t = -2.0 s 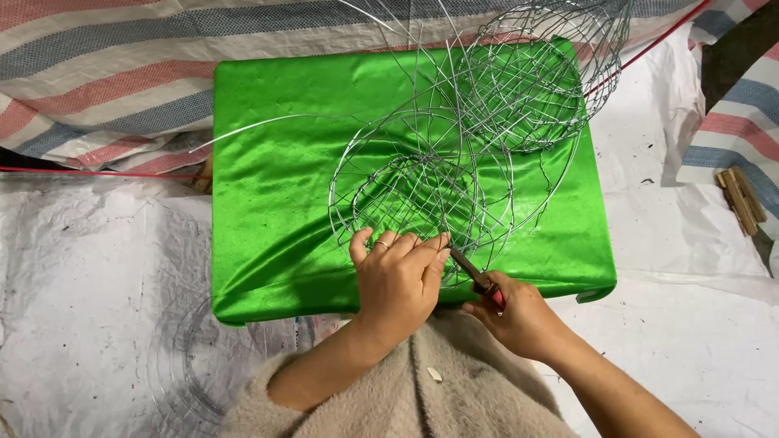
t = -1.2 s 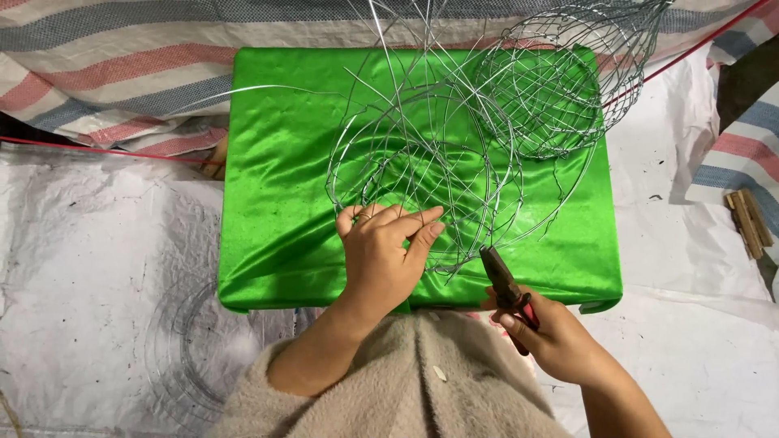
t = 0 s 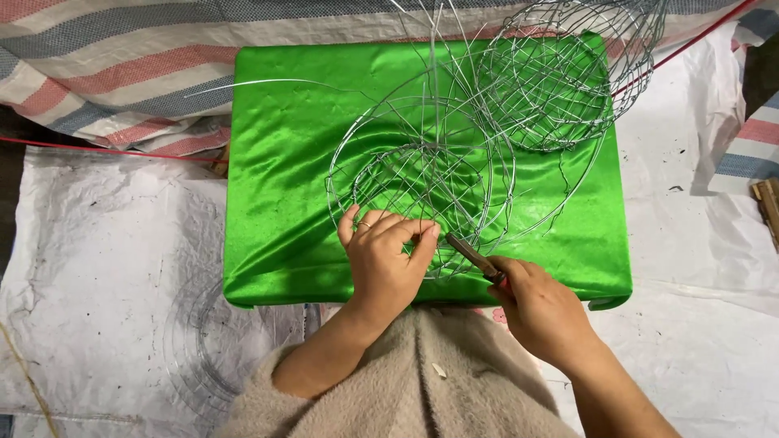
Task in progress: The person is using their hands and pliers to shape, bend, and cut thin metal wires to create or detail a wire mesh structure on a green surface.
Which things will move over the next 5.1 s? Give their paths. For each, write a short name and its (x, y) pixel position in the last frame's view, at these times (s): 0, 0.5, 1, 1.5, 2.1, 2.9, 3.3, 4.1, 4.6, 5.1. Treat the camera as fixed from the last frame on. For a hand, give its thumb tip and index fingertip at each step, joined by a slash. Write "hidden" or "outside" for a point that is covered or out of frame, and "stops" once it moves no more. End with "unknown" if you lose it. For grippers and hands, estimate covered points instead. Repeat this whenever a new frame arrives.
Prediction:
unfinished wire basket frame with loose ends: (420, 180) (424, 155) (428, 160) (430, 162) (423, 162) (410, 157) (408, 155) (361, 121) (378, 126) (400, 147)
pliers with red and black handles: (489, 270) (458, 290) (462, 273) (468, 271) (467, 271) (465, 286) (465, 286) (545, 251) (523, 248) (520, 256)
left hand: (436, 226)/(431, 231) (426, 200)/(424, 203) (450, 221)/(446, 214) (453, 222)/(449, 215) (448, 218)/(444, 211) (419, 187)/(413, 189) (416, 188)/(410, 190) (325, 138)/(323, 142) (372, 156)/(366, 159) (395, 178)/(396, 154)
right hand: (494, 293)/(494, 261) (442, 319)/(437, 282) (442, 295)/(445, 266) (443, 292)/(445, 269) (444, 288)/(449, 283) (465, 314)/(464, 277) (469, 306)/(467, 285) (550, 276)/(548, 244) (529, 272)/(539, 236) (519, 260)/(539, 226)

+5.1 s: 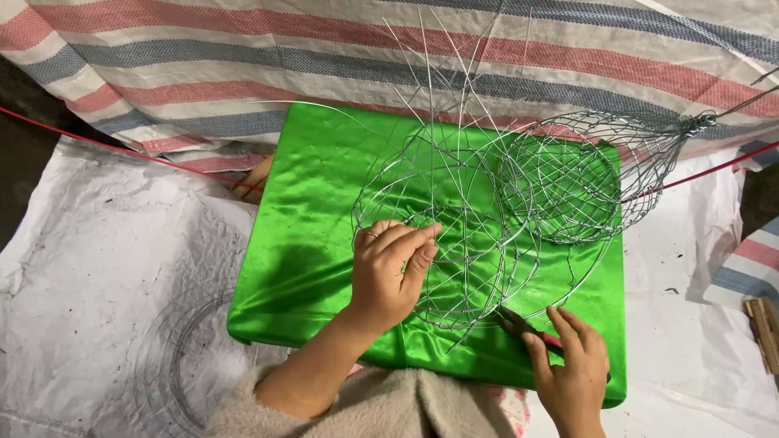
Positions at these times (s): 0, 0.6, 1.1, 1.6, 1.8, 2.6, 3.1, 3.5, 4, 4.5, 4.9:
unfinished wire basket frame with loose ends: (446, 221) (452, 231) (468, 231) (451, 247) (459, 240) (441, 214) (437, 220) (434, 222) (447, 213) stops
pliers with red and black handles: (539, 339) (532, 371) stops
left hand: (436, 247)/(440, 226) (402, 271)/(400, 238) (431, 316)/(362, 215) (361, 230)/(372, 192) (374, 230)/(380, 196) (337, 226)/(343, 215) (460, 275)/(432, 209) (438, 261)/(408, 214) (456, 285)/(417, 238) (478, 288)/(417, 227) (483, 288)/(432, 241)
right hand: (529, 338)/(552, 310) (494, 270)/(499, 273) (561, 255)/(556, 267) (556, 310)/(549, 296) (611, 297)/(585, 231) (538, 247)/(540, 244) (530, 246)/(529, 244) (529, 247)/(528, 245) (549, 234)/(542, 237) (547, 237)/(540, 242) (549, 246)/(538, 246)

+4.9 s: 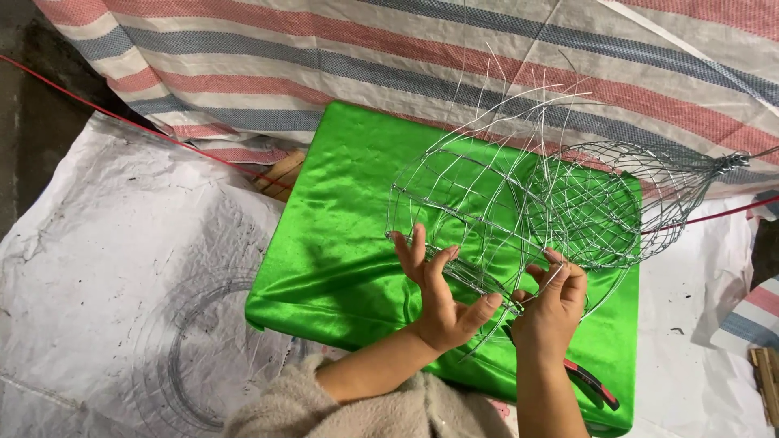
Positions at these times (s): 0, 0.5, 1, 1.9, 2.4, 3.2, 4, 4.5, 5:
unfinished wire basket frame with loose ends: (472, 221) (484, 223) (478, 228) (473, 234) (467, 238) (457, 231) (453, 219) (456, 204) (455, 200)
left hand: (505, 298)/(459, 247) (491, 316)/(458, 254) (477, 291)/(480, 277) (493, 315)/(464, 271) (462, 301)/(448, 277) (476, 280)/(467, 234) (494, 296)/(452, 211) (473, 238)/(456, 195) (472, 226)/(453, 188)
right hand: (570, 265)/(558, 265) (579, 273)/(572, 267) (589, 269)/(574, 267) (560, 287)/(556, 273) (547, 287)/(545, 279) (513, 290)/(518, 284) (477, 286)/(508, 249) (450, 282)/(516, 236) (482, 276)/(503, 234)

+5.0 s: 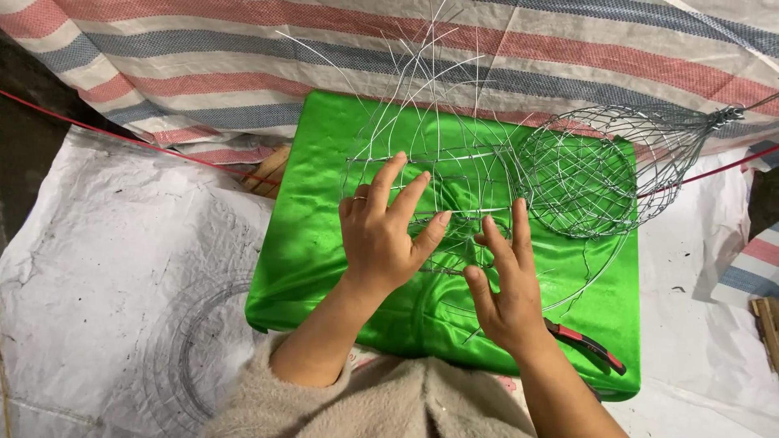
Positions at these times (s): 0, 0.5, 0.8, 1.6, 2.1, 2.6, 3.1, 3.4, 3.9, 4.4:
unfinished wire basket frame with loose ends: (432, 189) (433, 184) (430, 184) (422, 191) (425, 194) (423, 193) (421, 196) (422, 191) (421, 191) (416, 188)
left hand: (450, 214)/(428, 175) (453, 209)/(430, 171) (453, 210)/(430, 170) (430, 225)/(477, 226) (445, 243)/(435, 251) (447, 242)/(431, 250) (451, 239)/(427, 252) (455, 270)/(426, 250) (453, 276)/(424, 246) (463, 259)/(437, 237)
right hand: (467, 264)/(483, 219) (439, 269)/(454, 243) (451, 265)/(453, 245) (457, 265)/(491, 232) (458, 257)/(458, 255) (467, 260)/(466, 258) (463, 258)/(462, 261) (461, 257)/(462, 261) (463, 252)/(463, 254) (469, 236)/(468, 241)

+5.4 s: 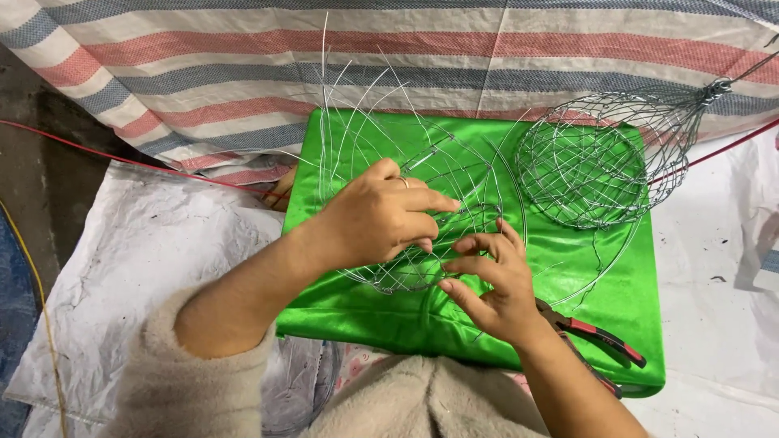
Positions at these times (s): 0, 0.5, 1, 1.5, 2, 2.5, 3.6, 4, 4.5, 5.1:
unfinished wire basket frame with loose ends: (411, 197) (416, 200) (410, 199) (407, 200) (402, 203) (394, 192) (392, 182) (390, 192) (399, 202) (401, 200)
left hand: (440, 249)/(426, 235) (445, 252)/(428, 238) (449, 243)/(430, 241) (440, 264)/(438, 233) (445, 270)/(431, 244) (425, 243)/(420, 229) (399, 224)/(400, 213) (407, 220)/(423, 204) (390, 197)/(416, 158) (453, 256)/(442, 239)
right hand: (441, 279)/(446, 267) (437, 278)/(441, 267) (436, 274)/(439, 257) (434, 277)/(440, 263) (447, 274)/(439, 267) (456, 267)/(464, 260) (417, 267)/(418, 262) (427, 265)/(444, 258) (453, 282)/(457, 278) (464, 274)/(460, 285)

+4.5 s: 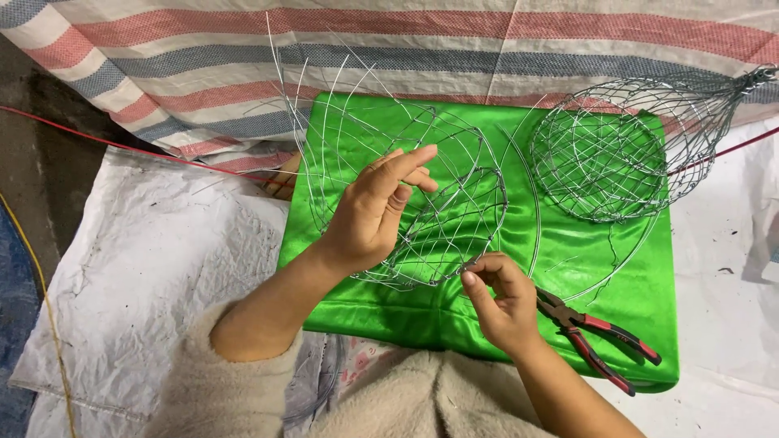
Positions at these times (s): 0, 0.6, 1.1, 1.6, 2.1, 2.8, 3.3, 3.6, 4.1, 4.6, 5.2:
unfinished wire basket frame with loose ends: (411, 192) (413, 190) (417, 190) (413, 194) (403, 190) (405, 191) (421, 195) (423, 198) (434, 201) (410, 173) (424, 133)
pliers with red and black handles: (584, 328) (584, 328) (584, 328) (580, 335) (487, 330) (490, 311) (512, 334) (514, 351) (650, 387) (552, 281) (519, 189)
left hand: (405, 187)/(434, 147) (468, 249)/(456, 231) (463, 249)/(451, 239) (434, 245)/(453, 251) (427, 246)/(441, 246) (430, 245)/(438, 254) (461, 252)/(459, 258) (468, 254)/(456, 263) (474, 292)/(468, 300) (434, 200)/(446, 220) (468, 208)/(460, 181)
right hand: (464, 274)/(468, 270) (476, 267)/(471, 278) (519, 282)/(521, 269) (563, 347)/(583, 329) (480, 344)/(463, 333) (485, 326)/(482, 299) (510, 350)/(507, 356) (515, 366)/(510, 374) outside/(632, 413) (534, 288)/(537, 257) (487, 193)/(498, 177)

